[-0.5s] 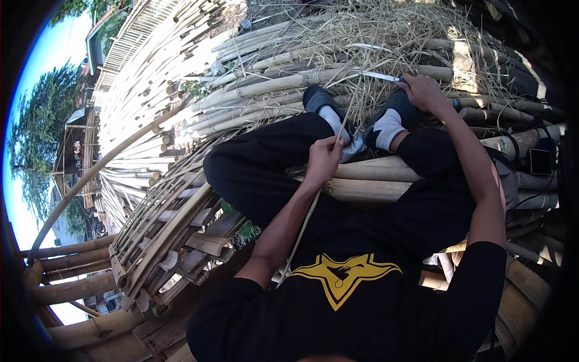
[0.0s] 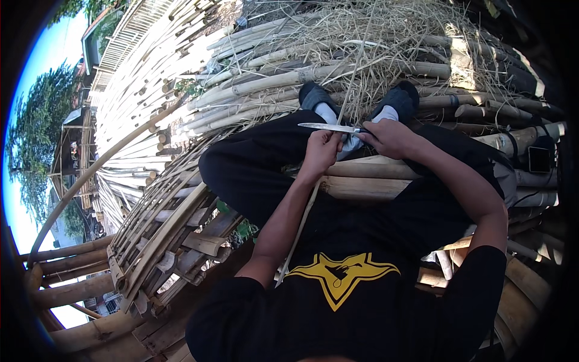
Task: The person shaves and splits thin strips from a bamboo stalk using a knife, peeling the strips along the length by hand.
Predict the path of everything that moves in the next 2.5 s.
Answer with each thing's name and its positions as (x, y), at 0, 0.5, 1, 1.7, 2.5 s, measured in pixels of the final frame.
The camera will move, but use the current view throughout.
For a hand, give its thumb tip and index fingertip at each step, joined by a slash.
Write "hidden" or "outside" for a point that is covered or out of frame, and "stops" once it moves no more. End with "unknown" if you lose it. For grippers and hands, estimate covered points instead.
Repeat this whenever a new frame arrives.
knife with dark handle: (344, 129) (376, 80) (387, 67) (371, 73) (361, 75)
long thin bamboo strip: (334, 138) (346, 144) (346, 147) (330, 144) (326, 141)
left hand: (340, 132)/(346, 139) (351, 132)/(361, 143) (349, 158)/(351, 168) (325, 158)/(326, 173) (319, 167)/(315, 175)
right hand: (363, 134)/(373, 132) (364, 96)/(367, 109) (372, 80)/(377, 90) (370, 77)/(376, 88) (368, 84)/(378, 98)

